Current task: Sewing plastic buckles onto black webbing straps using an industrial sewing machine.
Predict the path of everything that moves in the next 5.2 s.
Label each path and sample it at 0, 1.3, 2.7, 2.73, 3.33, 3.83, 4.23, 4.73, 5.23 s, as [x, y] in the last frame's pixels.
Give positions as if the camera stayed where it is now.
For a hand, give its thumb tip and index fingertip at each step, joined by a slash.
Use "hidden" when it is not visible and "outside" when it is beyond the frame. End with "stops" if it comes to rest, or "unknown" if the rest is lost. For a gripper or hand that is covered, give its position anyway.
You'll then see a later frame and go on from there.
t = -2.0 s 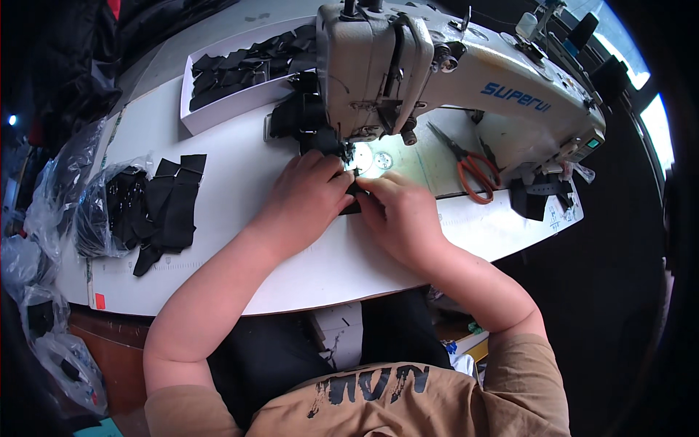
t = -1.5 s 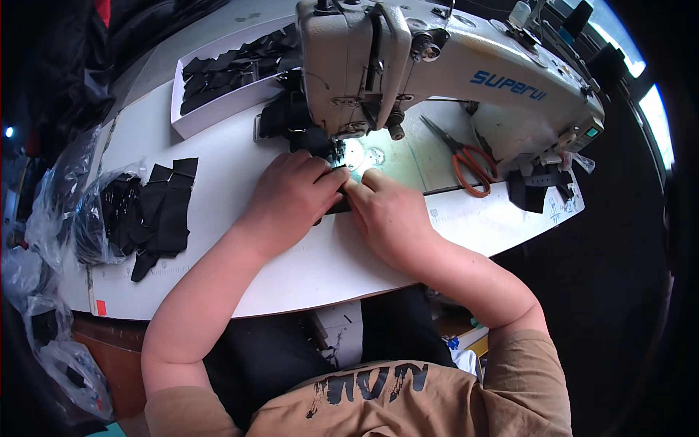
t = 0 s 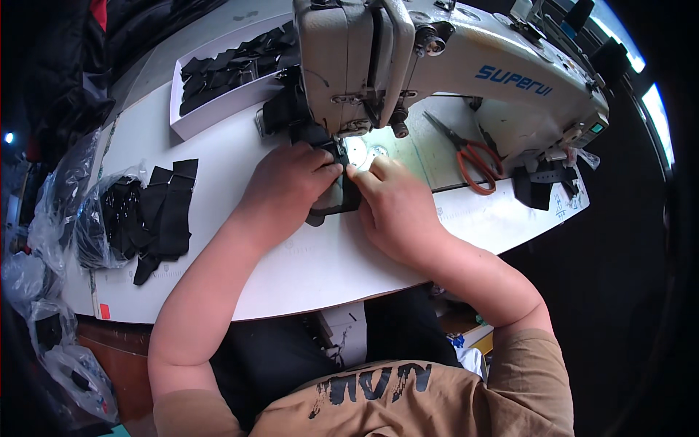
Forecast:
black webbing strap with buckle: [334, 189] [324, 187] [323, 187] [321, 187] [313, 146] stops
black webbing strap with buckle: [177, 205] [177, 205] [194, 192] [194, 195] [386, 220] [370, 174] [345, 181] [341, 194] [339, 197]
white cardboard box of black straps: [240, 75] [198, 76] [182, 87] stops
left hand: [315, 184]/[333, 167] [176, 112]/[173, 114] [194, 175]/[179, 172] [196, 174]/[181, 172] [319, 225]/[331, 218] [331, 191]/[321, 166] [316, 177]/[307, 179] [328, 179]/[303, 191] [330, 188]/[317, 187]
right hand: [372, 196]/[352, 170] [375, 181]/[356, 170] [365, 179]/[349, 170] [364, 179]/[348, 171] [363, 165]/[322, 232] [336, 184]/[335, 181] [363, 161]/[366, 148] [344, 190]/[348, 164] [355, 189]/[363, 181]

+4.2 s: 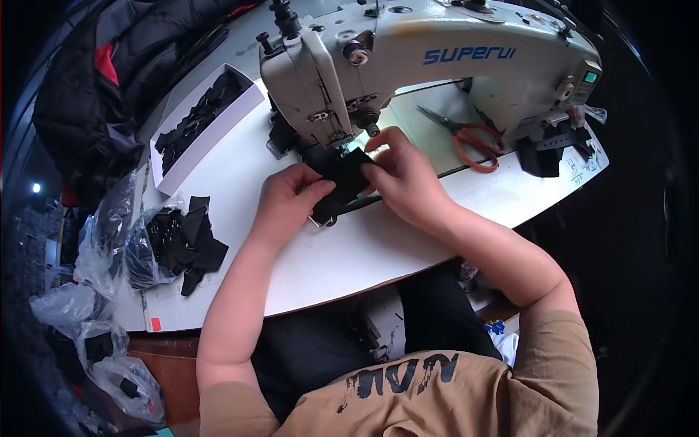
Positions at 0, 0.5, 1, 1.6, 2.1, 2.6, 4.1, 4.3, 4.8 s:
black webbing strap with buckle: [342, 184] [345, 196] [350, 199] [364, 189] [359, 192] [351, 192] [347, 187] stops
black webbing strap with buckle: [196, 221] [196, 221] [196, 221] [196, 221] [196, 221] [196, 221] [196, 221] [201, 208] [208, 200]
left hand: [328, 185]/[321, 188] [337, 185]/[319, 199] [342, 193]/[332, 194] [351, 199]/[351, 184] [346, 199]/[352, 178] [340, 196]/[347, 174] [258, 175]/[255, 174] [212, 207]/[200, 204] [208, 198]/[201, 202]
right hand: [364, 163]/[366, 151] [351, 192]/[354, 169] [365, 190]/[372, 182] [365, 190]/[367, 179] [367, 193]/[364, 183] [366, 205]/[360, 189] [382, 184]/[364, 175] [378, 182]/[361, 173] [374, 182]/[357, 175]

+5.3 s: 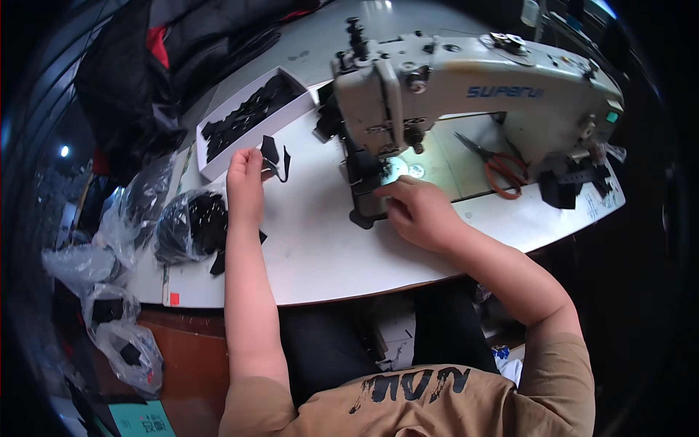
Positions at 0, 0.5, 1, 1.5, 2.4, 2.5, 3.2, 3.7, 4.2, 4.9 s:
black webbing strap with buckle: [369, 199] [358, 164] stops
black webbing strap with buckle: [274, 157] [387, 192] [382, 191] [373, 200] [372, 200] [372, 200] [369, 199] [370, 200] [378, 197] [389, 198]
left hand: [255, 152]/[262, 156] [366, 207]/[363, 194] [359, 200]/[348, 202] [363, 189]/[362, 191] [360, 182]/[356, 192] [360, 183]/[358, 193] [357, 182]/[356, 193] [362, 189]/[361, 194] [372, 188]/[367, 188] [382, 211]/[386, 191]
right hand: [393, 200]/[383, 193] [383, 194]/[373, 181] [390, 189]/[381, 182] [383, 195]/[384, 187] [380, 202]/[381, 187] [378, 205]/[379, 185] [379, 203]/[385, 197] [379, 204]/[392, 207] [388, 202]/[397, 200] [401, 202]/[406, 198]

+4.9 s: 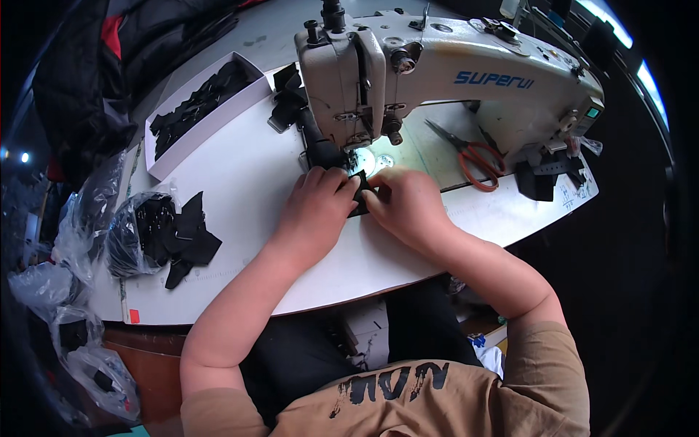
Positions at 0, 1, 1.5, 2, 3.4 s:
black webbing strap with buckle: [360, 192] [356, 198] [348, 197] [349, 196] [345, 191]
left hand: [350, 206]/[353, 183] [347, 204]/[352, 182] [341, 197]/[348, 175] [341, 198]/[352, 175] [277, 164]/[280, 158]
right hand: [371, 195]/[375, 190] [372, 207]/[367, 197] [369, 207]/[361, 191] [369, 210]/[363, 192] [384, 182]/[376, 181]

